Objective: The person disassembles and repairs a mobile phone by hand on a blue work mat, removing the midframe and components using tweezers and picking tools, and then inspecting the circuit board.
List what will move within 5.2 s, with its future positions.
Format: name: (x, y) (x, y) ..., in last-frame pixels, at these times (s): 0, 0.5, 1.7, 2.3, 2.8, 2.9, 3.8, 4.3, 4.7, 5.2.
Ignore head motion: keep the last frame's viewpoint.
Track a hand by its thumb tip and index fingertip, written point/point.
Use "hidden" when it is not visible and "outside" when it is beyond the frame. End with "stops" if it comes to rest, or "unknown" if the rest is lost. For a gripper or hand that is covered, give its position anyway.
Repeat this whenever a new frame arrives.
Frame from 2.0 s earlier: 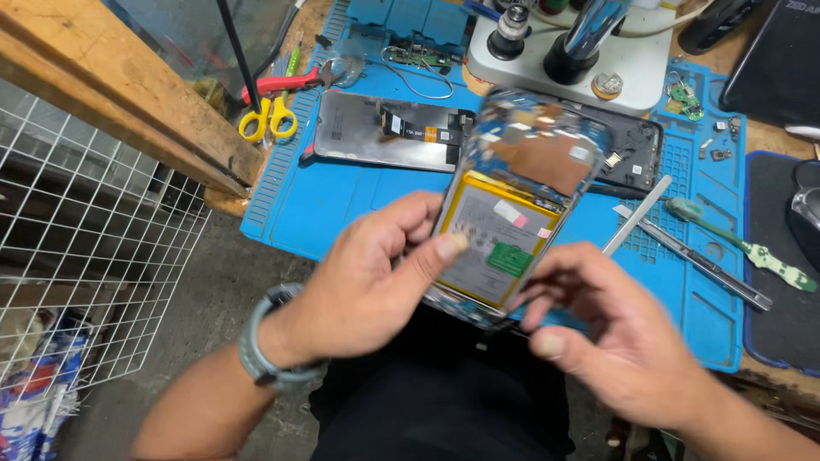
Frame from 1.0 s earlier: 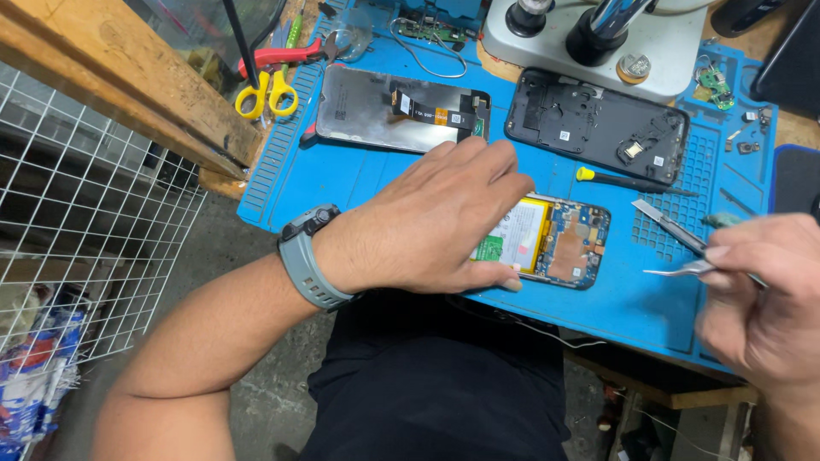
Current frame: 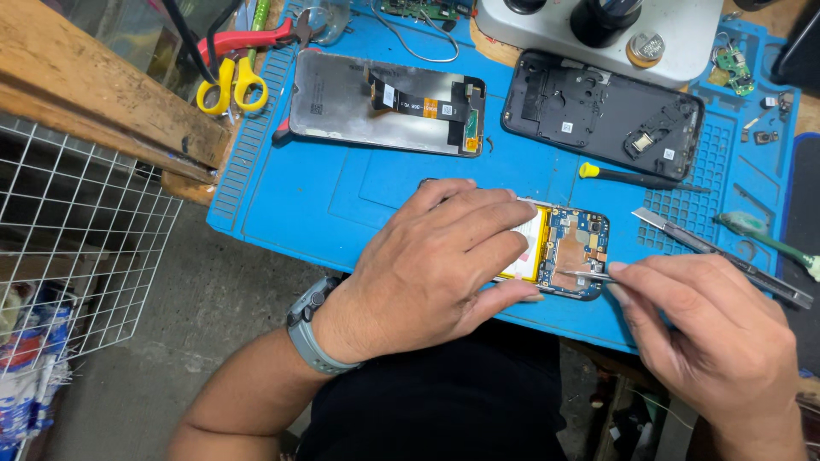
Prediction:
curved metal tweezers: (623, 279) (618, 278) (618, 271) (619, 271) (615, 268) (614, 269) (619, 264) (679, 287) (661, 323) (654, 322)
right hand: (618, 286)/(628, 264) (614, 289)/(623, 264) (626, 287)/(626, 260) (627, 290)/(620, 267) (625, 287)/(616, 258) (622, 288)/(613, 261) (627, 280)/(617, 253) (674, 288)/(690, 277) (652, 329)/(669, 313) (635, 332)/(650, 313)

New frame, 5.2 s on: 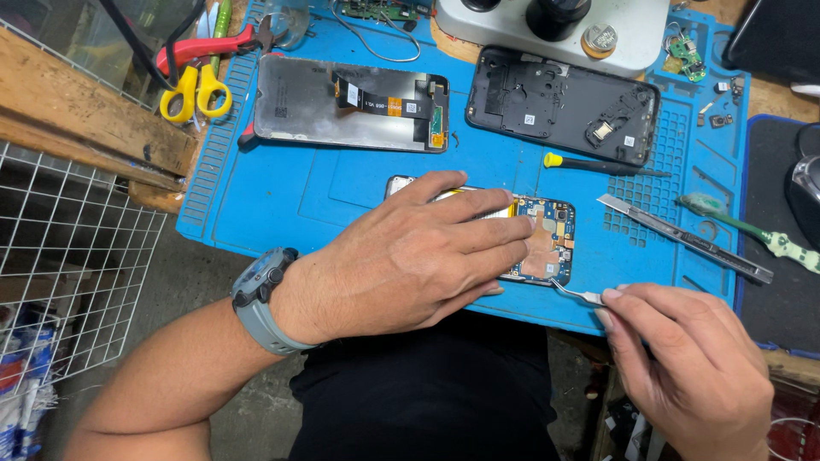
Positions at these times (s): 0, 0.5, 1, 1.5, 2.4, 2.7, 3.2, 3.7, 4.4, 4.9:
curved metal tweezers: (612, 301) (612, 304) (611, 303) (638, 286) (568, 321) (576, 311) (555, 348) (617, 336) (642, 270) (638, 279)
left hand: (494, 296)/(524, 251) (503, 297)/(525, 252) (504, 294)/(524, 253) (496, 292)/(523, 242) (455, 289)/(462, 275) (456, 297)/(455, 246) (385, 292)/(373, 251) (386, 281)/(394, 265) (524, 113)/(519, 107) (537, 305)/(553, 227)
right hand: (601, 313)/(614, 294) (602, 316)/(612, 296) (603, 315)/(608, 300) (628, 294)/(646, 280) (543, 299)/(559, 278) (536, 302)/(551, 269) (527, 334)/(518, 299) (581, 316)/(587, 276) (632, 271)/(660, 268) (618, 278)/(643, 271)

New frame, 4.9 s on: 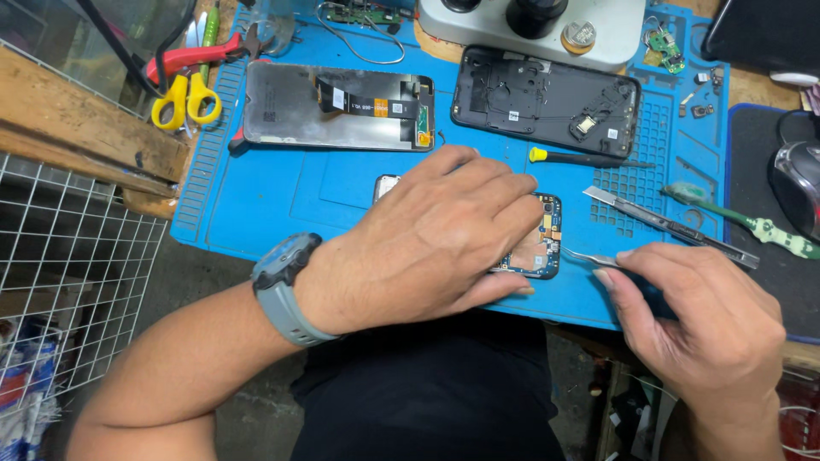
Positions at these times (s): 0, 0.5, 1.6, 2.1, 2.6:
curved metal tweezers: (624, 266) (609, 263) (631, 225) (638, 234) (636, 231)
left hand: (524, 294)/(534, 216) (527, 294)/(536, 213) (541, 288)/(523, 221) (543, 289)/(523, 227) (540, 281)/(521, 222)
right hand: (605, 266)/(628, 258) (590, 272)/(613, 257) (619, 235)/(632, 216) (623, 238)/(632, 217) (621, 233)/(634, 209)

